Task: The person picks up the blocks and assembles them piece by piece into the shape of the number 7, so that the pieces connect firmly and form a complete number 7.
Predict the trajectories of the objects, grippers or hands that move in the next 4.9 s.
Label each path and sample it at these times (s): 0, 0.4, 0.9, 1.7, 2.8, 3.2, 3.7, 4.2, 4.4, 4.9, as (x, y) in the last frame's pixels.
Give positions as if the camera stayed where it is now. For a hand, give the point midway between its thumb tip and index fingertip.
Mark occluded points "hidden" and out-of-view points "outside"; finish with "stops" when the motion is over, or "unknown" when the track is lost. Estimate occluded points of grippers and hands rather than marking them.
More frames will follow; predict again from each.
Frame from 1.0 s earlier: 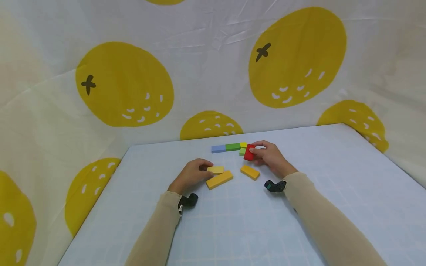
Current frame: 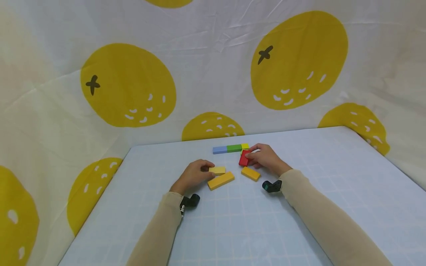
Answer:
right hand: (247, 155) (246, 157) (245, 158) (245, 158) (240, 162) stops

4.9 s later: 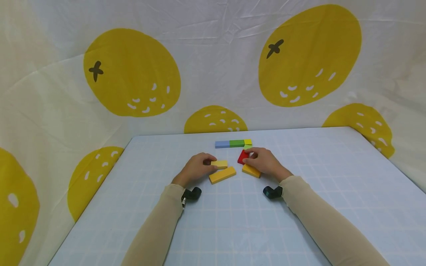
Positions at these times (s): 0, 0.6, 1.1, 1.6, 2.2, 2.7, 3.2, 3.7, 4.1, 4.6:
right hand: (245, 158) (244, 158) (248, 157) (252, 160) (253, 166) (253, 170) unknown

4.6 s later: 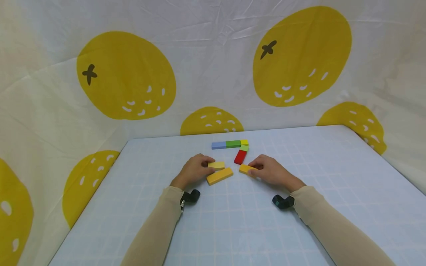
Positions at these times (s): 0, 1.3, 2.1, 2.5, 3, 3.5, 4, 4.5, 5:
pale yellow block: (216, 166) (216, 163) (215, 160) (215, 159) (214, 157) (216, 157) (217, 156) stops
left hand: (214, 167) (213, 165) (212, 162) (212, 160) (213, 159) (216, 159) (217, 159) stops
right hand: (249, 170) (249, 170) (249, 170) (249, 171) (249, 171) (249, 170) (249, 170) (249, 167) (239, 164)

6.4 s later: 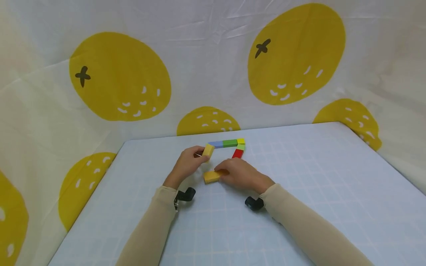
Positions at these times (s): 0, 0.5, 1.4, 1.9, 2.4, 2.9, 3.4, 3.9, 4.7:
pale yellow block: (208, 152) (208, 153) (210, 155) (210, 155) (215, 159) (219, 162) (223, 163) (227, 165) (227, 167)
long orange-yellow block: (217, 176) (237, 164) (275, 146) (281, 144) (283, 145) (297, 147) (293, 147) stops
left hand: (207, 154) (208, 156) (210, 158) (209, 159) (216, 162) (219, 164) (222, 166) stops
right hand: (217, 176) (237, 167) (275, 142) (282, 141) (286, 141) (302, 138) (299, 140) stops

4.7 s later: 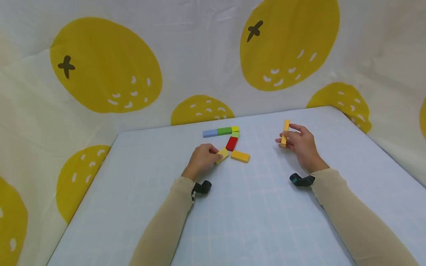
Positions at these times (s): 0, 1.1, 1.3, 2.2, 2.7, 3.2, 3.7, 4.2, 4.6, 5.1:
long orange-yellow block: (285, 133) (284, 134) (285, 134) (283, 136) (284, 136) (284, 136) (284, 136) (283, 136) (279, 137) (273, 140)
right hand: (289, 126) (289, 126) (289, 127) (288, 129) (289, 128) (289, 128) (288, 129) (286, 130) (283, 130) (275, 131)

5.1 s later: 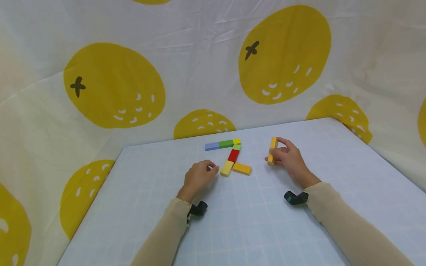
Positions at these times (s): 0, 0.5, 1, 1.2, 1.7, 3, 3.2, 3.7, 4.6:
long orange-yellow block: (273, 151) (267, 152) (263, 154) (262, 155) (260, 157) (260, 159) (260, 159) (261, 158) (264, 157)
left hand: (215, 170) (215, 172) (214, 172) (212, 172) (212, 171) (238, 170) (240, 171) (244, 170) (240, 171)
right hand: (275, 142) (268, 145) (264, 146) (263, 147) (261, 149) (259, 150) (259, 150) (261, 150) (265, 148)

